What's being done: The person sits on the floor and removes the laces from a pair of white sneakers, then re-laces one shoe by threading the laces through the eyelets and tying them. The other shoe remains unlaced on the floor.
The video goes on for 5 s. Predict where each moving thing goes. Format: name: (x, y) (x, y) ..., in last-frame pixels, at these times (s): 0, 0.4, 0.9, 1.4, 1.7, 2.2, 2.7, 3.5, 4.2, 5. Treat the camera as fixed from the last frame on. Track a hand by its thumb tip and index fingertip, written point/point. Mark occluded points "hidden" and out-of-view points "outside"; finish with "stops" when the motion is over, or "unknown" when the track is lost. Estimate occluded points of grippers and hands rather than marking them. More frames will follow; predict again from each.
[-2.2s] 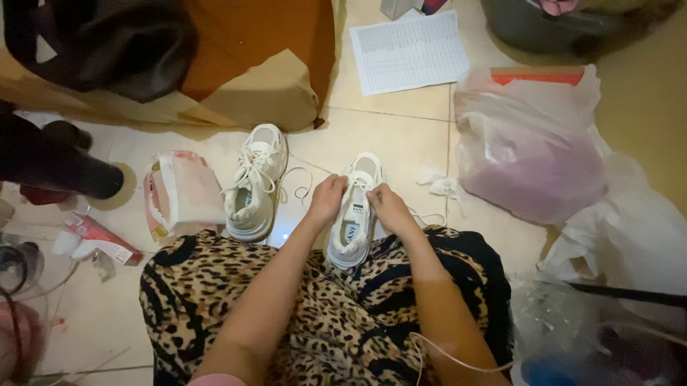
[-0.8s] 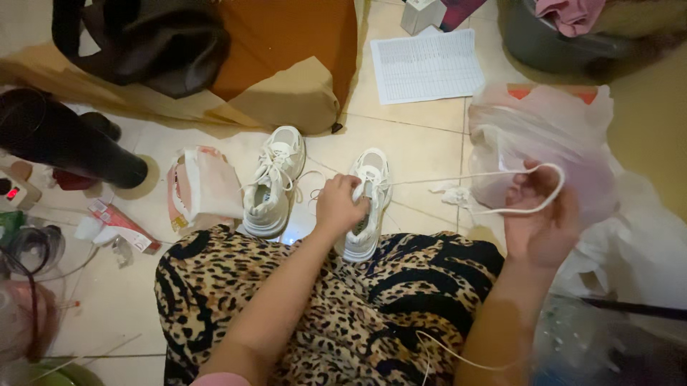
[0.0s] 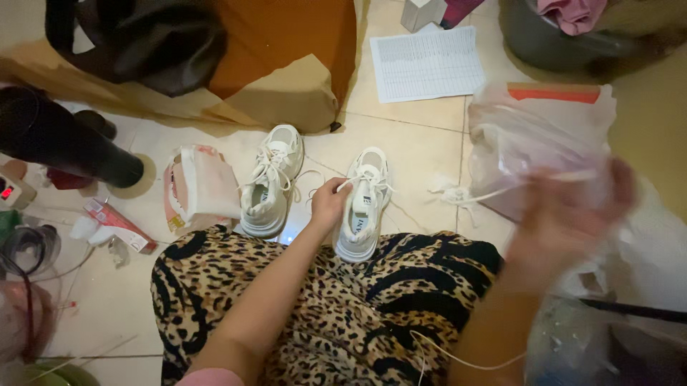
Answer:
white shoelace: (488, 195) (374, 181) (365, 182) (363, 184) (360, 183) (350, 180) (269, 173) (350, 186) (349, 179) (283, 168)
left hand: (350, 186)/(348, 183) (356, 189)/(357, 187) (356, 188)/(358, 186) (361, 189)/(357, 184) (356, 183)/(355, 182) (297, 151)/(298, 154) (105, 167)/(112, 160) (333, 215)/(334, 222) (321, 167)/(322, 163) (141, 146)/(128, 134)
right hand: (572, 189)/(603, 167) (391, 185)/(387, 182) (370, 187)/(373, 188) (365, 189)/(367, 189) (362, 187)/(365, 189) (373, 200)/(398, 189) (377, 194)/(396, 190) (378, 194)/(387, 195) (375, 195)/(383, 195) (378, 192)/(383, 186)

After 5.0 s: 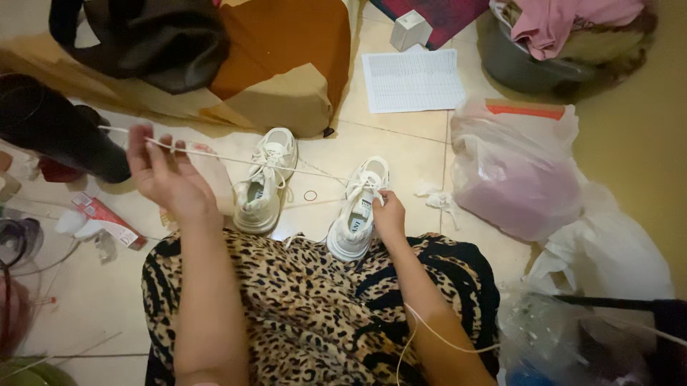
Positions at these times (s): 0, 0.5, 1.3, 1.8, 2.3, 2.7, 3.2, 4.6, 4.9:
white sneaker: (359, 209) (362, 209) (367, 214) (368, 214) (368, 215) (371, 215) (369, 216) (365, 212) (365, 210)
white shoelace: (290, 170) (368, 184) (370, 187) (374, 187) (374, 189) (386, 198) (471, 226) (375, 195) (401, 198)
left hand: (149, 143)/(136, 129) (354, 189)/(358, 184) (371, 201)/(371, 201) (378, 202)/(374, 204) (378, 204)/(376, 204) (368, 207)/(363, 178) (361, 206)/(358, 178) (345, 183)/(341, 191) (354, 191)/(345, 185)
right hand: (376, 199)/(381, 192) (386, 205)/(385, 199) (385, 210)/(385, 205) (384, 210)/(384, 204) (383, 204)/(377, 206) (425, 200)/(422, 199) (686, 262)/outside (407, 196)/(406, 209) (484, 193)/(471, 200)

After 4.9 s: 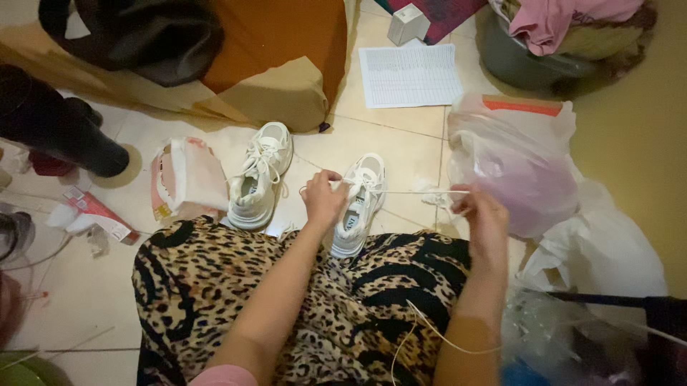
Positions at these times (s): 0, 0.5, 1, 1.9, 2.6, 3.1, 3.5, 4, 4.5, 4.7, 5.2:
white shoelace: (392, 192) (452, 188) (357, 191) (360, 181) (362, 184) (361, 186) (360, 184) (365, 182) (344, 181) (312, 176) (356, 181)
left hand: (347, 186)/(338, 180) (380, 191)/(383, 187) outside (400, 197)/(398, 190) (350, 191)/(347, 187) (349, 194)/(349, 187) (350, 193)/(350, 190) (353, 186)/(351, 187) (277, 158)/(277, 159) (174, 157)/(178, 154) (237, 159)/(246, 156)
right hand: (474, 188)/(461, 195) (626, 212)/(575, 196) (373, 196)/(363, 194) (401, 185)/(401, 182) (366, 191)/(368, 189) (358, 192)/(362, 190) (358, 192)/(360, 190) (360, 192)/(365, 190) (364, 206)/(386, 188) (362, 204)/(388, 190) (362, 197)/(379, 193)

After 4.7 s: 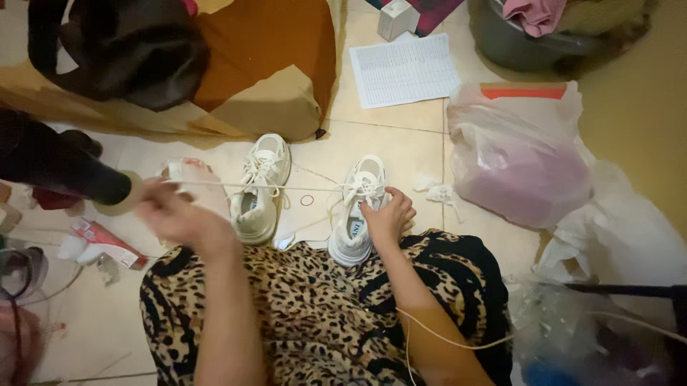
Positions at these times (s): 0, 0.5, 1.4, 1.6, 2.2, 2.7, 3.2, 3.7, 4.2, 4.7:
white shoelace: (306, 188) (348, 190) (359, 184) (361, 186) (359, 185) (363, 187) (347, 189) (304, 189) (351, 190) (362, 186)
left hand: (163, 185)/(166, 182) (224, 181)/(233, 177) (349, 213)/(336, 209) (350, 211)/(335, 206) (342, 199)/(334, 203) (339, 196)/(337, 204) (290, 170)/(302, 166) (153, 174)/(172, 163) (329, 188)/(331, 187) (364, 205)/(363, 204)
right hand: (363, 207)/(389, 190) (363, 200)/(380, 193) (376, 173)/(382, 178) (396, 167)/(402, 176) (373, 177)/(377, 178) (561, 203)/(570, 198) (352, 209)/(372, 192) (374, 206)/(371, 201) stops

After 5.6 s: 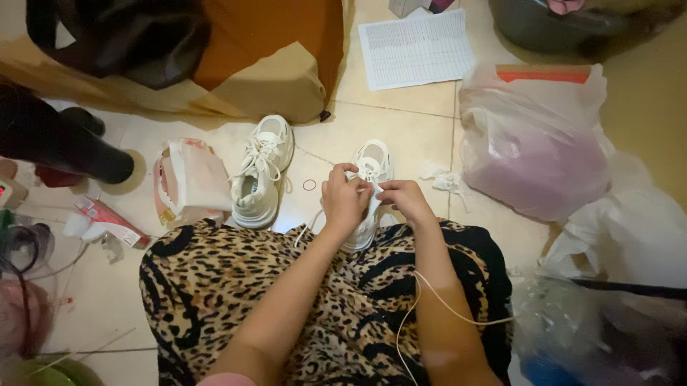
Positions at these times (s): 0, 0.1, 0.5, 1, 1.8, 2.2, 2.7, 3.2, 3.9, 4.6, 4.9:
white shoelace: (367, 174) (366, 174) (368, 175) (384, 182) (378, 183) (359, 174) (371, 178) (366, 176) (424, 178) (361, 172) (360, 175)
left hand: (370, 192)/(367, 189) (370, 193)/(368, 189) (368, 192)/(367, 188) (354, 196)/(360, 171) (350, 192)/(342, 168) (359, 182)/(344, 175) (358, 185)/(341, 178) (237, 156)/(228, 152) (356, 186)/(349, 180) (348, 178)/(351, 179) (348, 179)/(352, 180)
right hand: (380, 197)/(376, 191) (379, 196)/(376, 192) (380, 188)/(378, 192) (439, 167)/(432, 173) (488, 188)/(485, 175) (371, 181)/(374, 175) (406, 175)/(406, 189) (544, 181)/(537, 187) (595, 165)/(592, 157) (366, 180)/(369, 174) (358, 181)/(361, 177)

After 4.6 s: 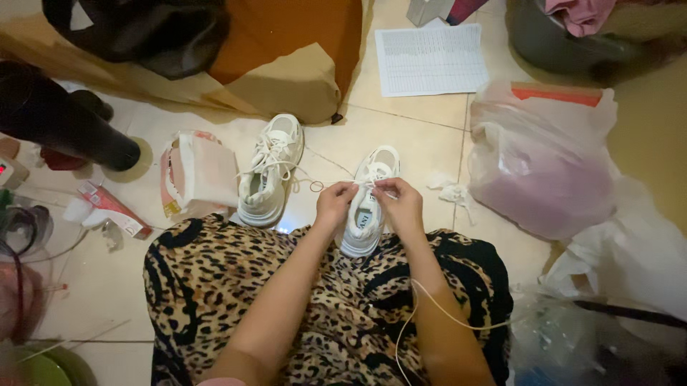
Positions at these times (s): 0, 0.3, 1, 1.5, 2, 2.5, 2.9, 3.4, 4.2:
white shoelace: (369, 182) (368, 185) (366, 184) (357, 181) (324, 180) (281, 191) (354, 181) (352, 183) (362, 185)
left hand: (355, 187)/(358, 188) (355, 188)/(359, 189) (357, 191)/(355, 188) (335, 176)/(334, 177) (187, 159)/(196, 158) (83, 200)/(92, 197) (320, 215)/(310, 215) (311, 164)/(306, 163) (329, 175)/(339, 173)

